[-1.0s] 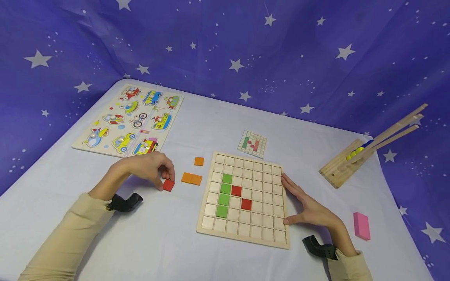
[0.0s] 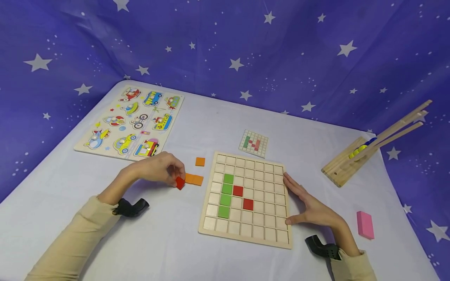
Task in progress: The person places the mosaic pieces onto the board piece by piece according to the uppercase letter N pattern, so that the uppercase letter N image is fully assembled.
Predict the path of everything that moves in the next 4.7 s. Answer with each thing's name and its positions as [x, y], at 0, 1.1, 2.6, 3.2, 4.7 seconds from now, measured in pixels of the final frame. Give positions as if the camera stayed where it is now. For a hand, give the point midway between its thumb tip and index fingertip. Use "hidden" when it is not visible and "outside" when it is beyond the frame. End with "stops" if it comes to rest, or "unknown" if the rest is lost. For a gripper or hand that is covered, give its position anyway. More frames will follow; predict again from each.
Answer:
red square tile: [180, 183] [224, 178] [259, 215] [259, 219] [259, 219]
left hand: [176, 184] [223, 180] [259, 218] [257, 221] [200, 162]

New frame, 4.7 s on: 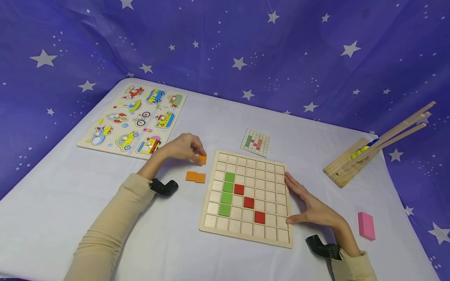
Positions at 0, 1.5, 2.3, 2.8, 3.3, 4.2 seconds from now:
orange square tile: [202, 159] [241, 171] [261, 199] [261, 201] [260, 204] [260, 206]
left hand: [202, 161] [242, 172] [263, 198] [262, 202] [261, 205] [261, 207]

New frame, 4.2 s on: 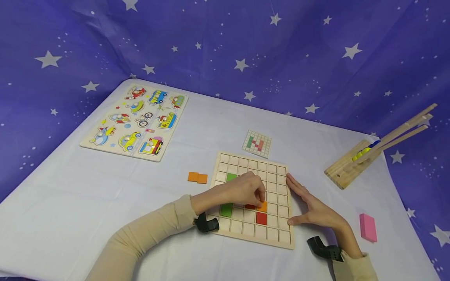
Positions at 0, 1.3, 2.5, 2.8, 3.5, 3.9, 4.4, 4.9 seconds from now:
orange square tile: [193, 176] [193, 176] [194, 174] [196, 167] [202, 162] [221, 163] [255, 182] [263, 192]
left hand: [262, 208] [209, 166] [194, 176] [197, 170] [203, 162] [222, 163] [256, 181] [264, 190]

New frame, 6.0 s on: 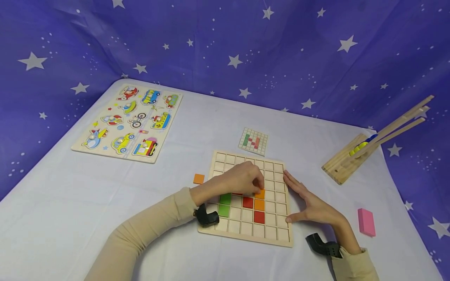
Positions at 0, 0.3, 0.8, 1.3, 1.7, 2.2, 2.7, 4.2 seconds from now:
orange square tile: [199, 179] [199, 179] [199, 179] [199, 179] [199, 179] [200, 176] [224, 169] [261, 183]
left hand: [261, 192] [262, 190] [247, 172] [206, 166] [197, 181] [199, 177] [221, 169] [261, 182]

